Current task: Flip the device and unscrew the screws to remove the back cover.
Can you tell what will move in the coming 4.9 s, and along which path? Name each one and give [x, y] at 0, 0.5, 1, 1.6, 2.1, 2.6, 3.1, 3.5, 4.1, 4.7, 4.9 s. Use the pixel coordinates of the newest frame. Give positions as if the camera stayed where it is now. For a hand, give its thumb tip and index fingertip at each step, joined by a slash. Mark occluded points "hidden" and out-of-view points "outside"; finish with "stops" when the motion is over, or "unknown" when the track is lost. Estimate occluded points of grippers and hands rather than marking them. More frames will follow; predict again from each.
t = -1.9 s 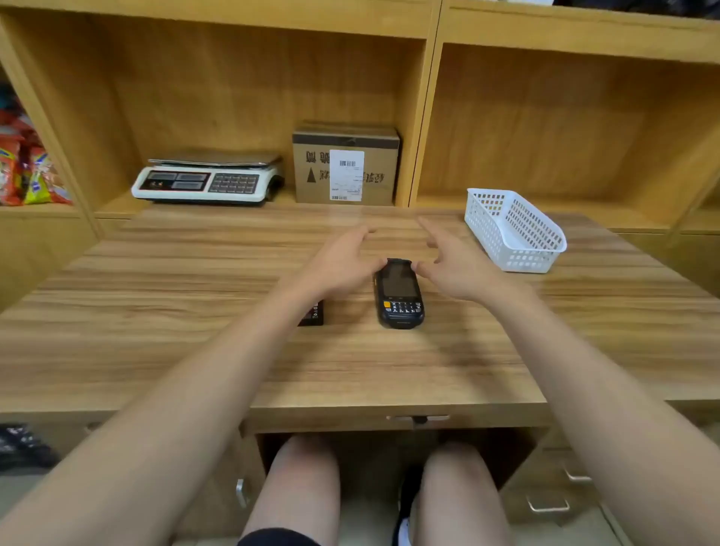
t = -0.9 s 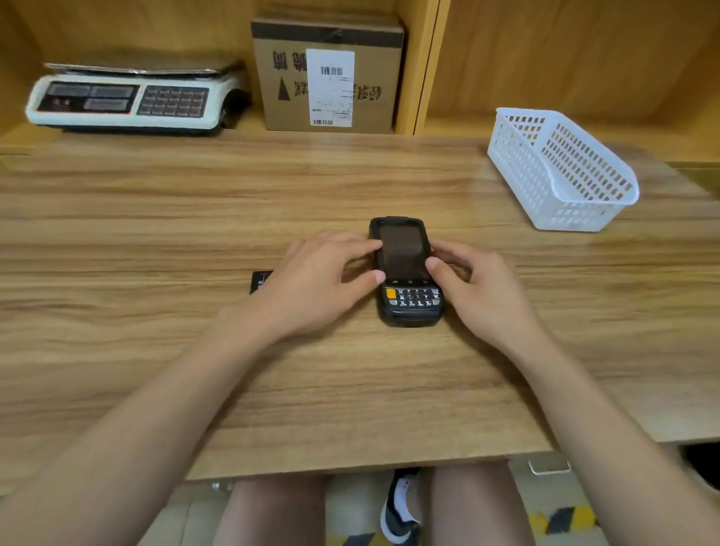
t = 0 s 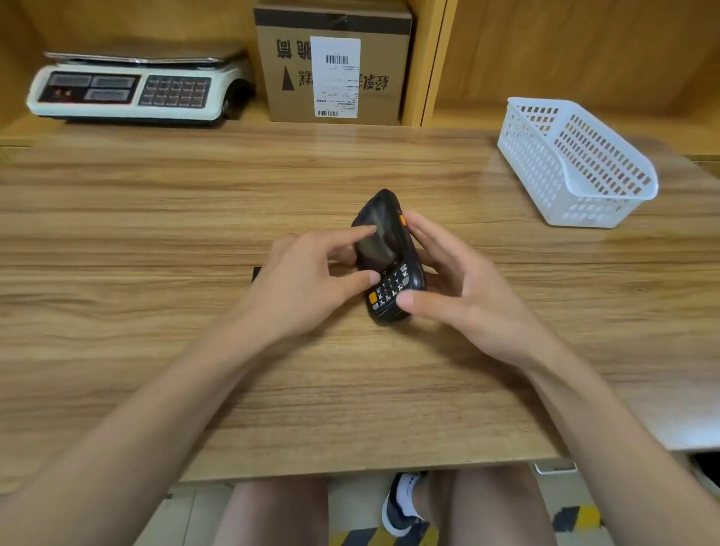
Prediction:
black handheld scanner: [388, 257] [404, 259] [389, 264] [400, 287] stops
black plastic back cover: hidden hidden [400, 268] [403, 289] stops
left hand: [378, 274]/[377, 224] [389, 277]/[395, 216] [378, 263]/[381, 229] [373, 261]/[373, 285] [373, 266]/[382, 275] [376, 260]/[375, 273] [382, 248]/[387, 230] [382, 250]/[388, 227] [380, 251]/[393, 221] [379, 250]/[385, 226] [378, 251]/[384, 231]
right hand: [399, 305]/[401, 221] [401, 324]/[412, 220] [399, 334]/[407, 246] [417, 344]/[423, 283] [419, 346]/[422, 284] [432, 335]/[424, 284] [424, 253]/[414, 230] [423, 254]/[416, 228] [423, 245]/[420, 232] stops

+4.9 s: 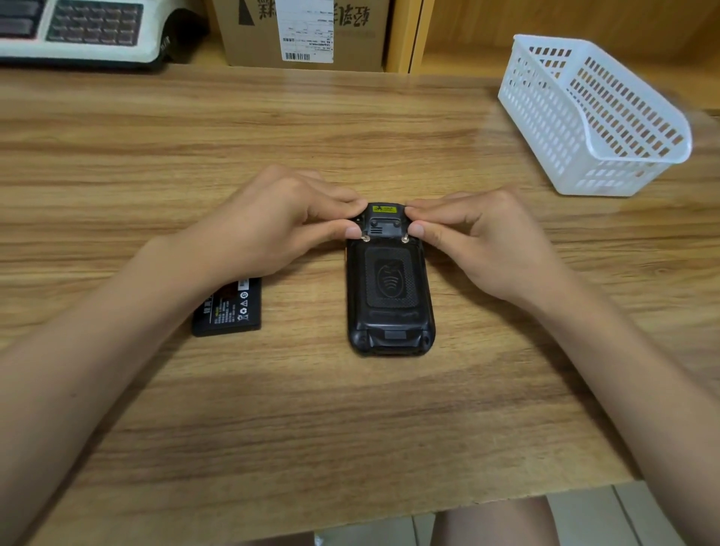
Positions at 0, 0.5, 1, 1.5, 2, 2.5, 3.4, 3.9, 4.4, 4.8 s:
left hand: [359, 234]/[366, 207] [363, 221]/[363, 217] [365, 224]/[364, 216] [361, 228]/[368, 205] [352, 233]/[352, 243] [352, 236]/[358, 242] [363, 240]/[365, 240] [363, 236]/[363, 246] [363, 233]/[364, 236] [365, 229]/[362, 223]
right hand: [414, 226]/[406, 208] [412, 228]/[405, 208] [411, 230]/[406, 208] [413, 229]/[407, 207] [421, 249]/[419, 245] [421, 246]/[417, 240] [417, 253]/[410, 248] [396, 261]/[388, 241] [415, 260]/[391, 233] [434, 234]/[427, 206]

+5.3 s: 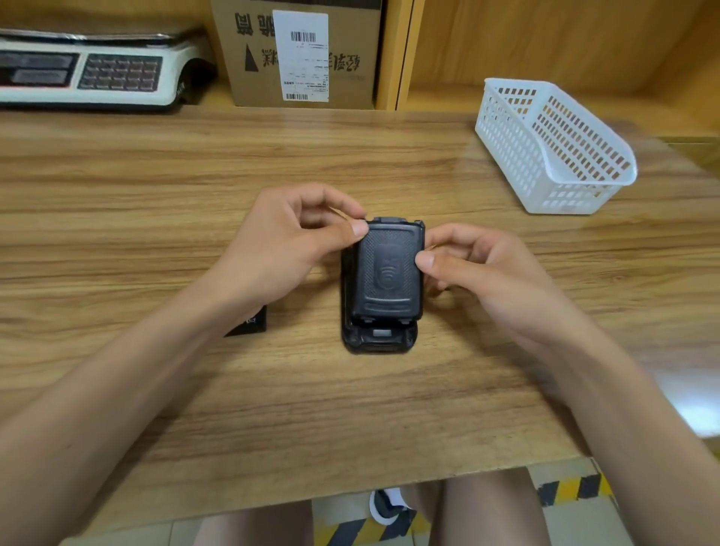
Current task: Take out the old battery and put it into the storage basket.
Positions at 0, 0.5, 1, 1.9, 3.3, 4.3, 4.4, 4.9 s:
black plastic back cover: [389, 270] [411, 230] [449, 226] [547, 287] [511, 312] hidden hidden hidden
left hand: [364, 227]/[364, 217] [395, 252]/[391, 209] [431, 244]/[449, 214] [511, 277]/[505, 254] [475, 280]/[463, 269] [356, 324]/[351, 269] [356, 321]/[350, 268] [354, 319]/[341, 273]
right hand: [416, 260]/[409, 254] [430, 220]/[425, 207] [452, 237]/[474, 186] [555, 260]/[562, 235] [521, 277]/[521, 256] [401, 317]/[398, 258] [403, 318]/[399, 258] [405, 312]/[405, 266]

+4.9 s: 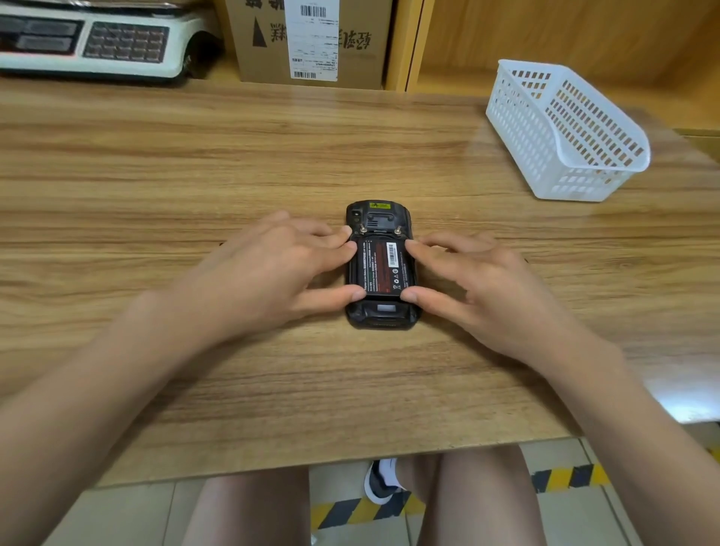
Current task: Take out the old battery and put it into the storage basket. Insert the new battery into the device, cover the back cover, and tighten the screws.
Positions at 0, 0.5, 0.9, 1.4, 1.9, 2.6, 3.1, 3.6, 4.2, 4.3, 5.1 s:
black battery with dense white text: [381, 267] [382, 266] [384, 255] [390, 253] [403, 238] [569, 176] [613, 117] [561, 146] [564, 154] [562, 160] [568, 171]
left hand: [359, 293]/[347, 251] [365, 294]/[355, 242] [362, 266]/[366, 246] [364, 258]/[370, 236] [374, 270]/[381, 236] [499, 211]/[506, 172] [560, 190]/[563, 159] [547, 192]/[549, 163] [535, 197]/[535, 169] [532, 196]/[532, 168] [441, 211]/[446, 176]
right hand: [410, 289]/[411, 245] [410, 283]/[410, 248] [414, 259]/[408, 235] [416, 239]/[399, 243] [422, 254]/[427, 213] [577, 197]/[599, 150] [624, 127]/[632, 95] [575, 153]/[562, 132] [598, 149]/[593, 137] [597, 149]/[592, 139] [526, 191]/[518, 166]

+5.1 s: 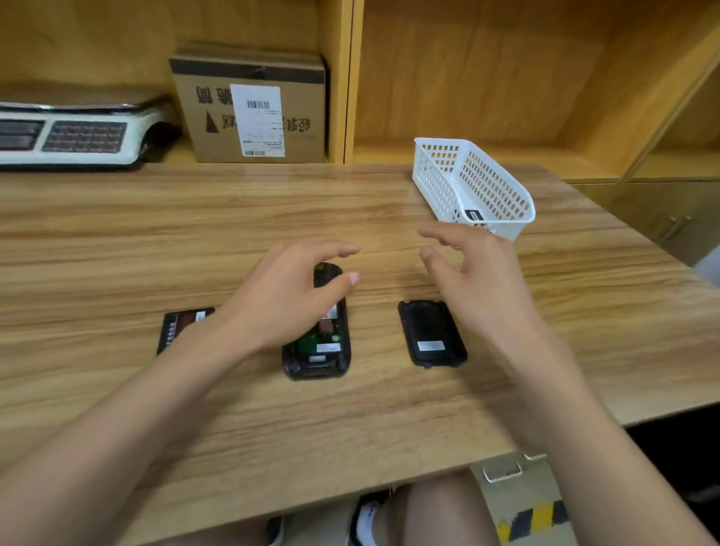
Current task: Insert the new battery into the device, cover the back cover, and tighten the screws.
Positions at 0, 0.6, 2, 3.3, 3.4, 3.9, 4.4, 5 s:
black battery with red patch and bold lettering: [183, 331] [183, 331] [269, 308] [312, 323] stops
left hand: [357, 271]/[362, 241] [207, 323]/[213, 292] [254, 335]/[257, 306] [303, 340]/[298, 318] [303, 339]/[297, 317] [308, 337]/[298, 321] [304, 338]/[303, 332] [297, 342]/[298, 342]
right hand: [426, 249]/[420, 229] [253, 334]/[250, 304] [292, 330]/[288, 304] [333, 339]/[328, 320] [333, 337]/[329, 318] [333, 333]/[326, 323] [331, 335]/[325, 325] [335, 332]/[330, 321]

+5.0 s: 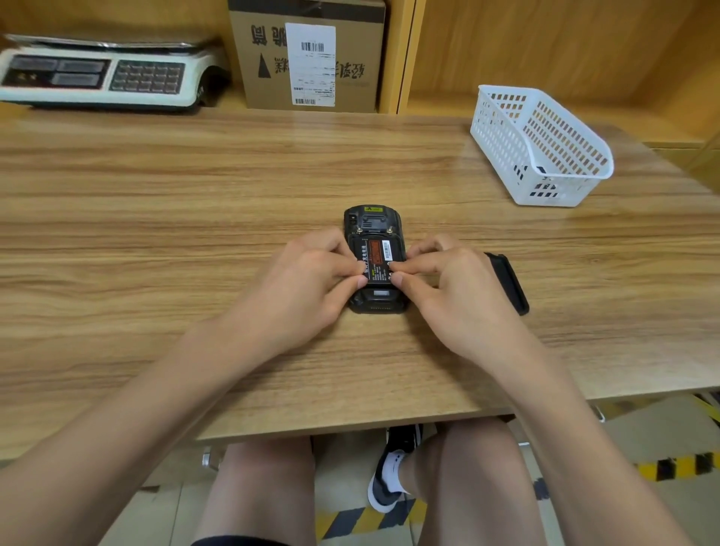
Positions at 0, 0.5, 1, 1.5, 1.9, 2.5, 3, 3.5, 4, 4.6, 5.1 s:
black plastic back cover: [506, 281] [506, 281] [506, 281] [506, 281] [512, 281] [483, 271] [474, 226] [398, 227] [381, 241] [379, 245] [378, 250]
left hand: [362, 278]/[360, 281] [360, 275]/[366, 264] [400, 266]/[400, 258] [488, 289]/[487, 278] [487, 293]/[485, 290] [479, 240]/[465, 269] [436, 229]/[445, 242] [367, 233]/[368, 225] [356, 246]/[357, 239] [356, 253]/[355, 251] [355, 257]/[355, 263]
right hand: [397, 274]/[391, 264] [405, 281]/[391, 262] [451, 284]/[439, 262] [533, 291]/[532, 280] [527, 290]/[517, 274] [500, 286]/[480, 250] [487, 246]/[496, 214] [416, 238]/[427, 200] [404, 248]/[415, 209] [401, 250]/[409, 213] [401, 255]/[406, 227]

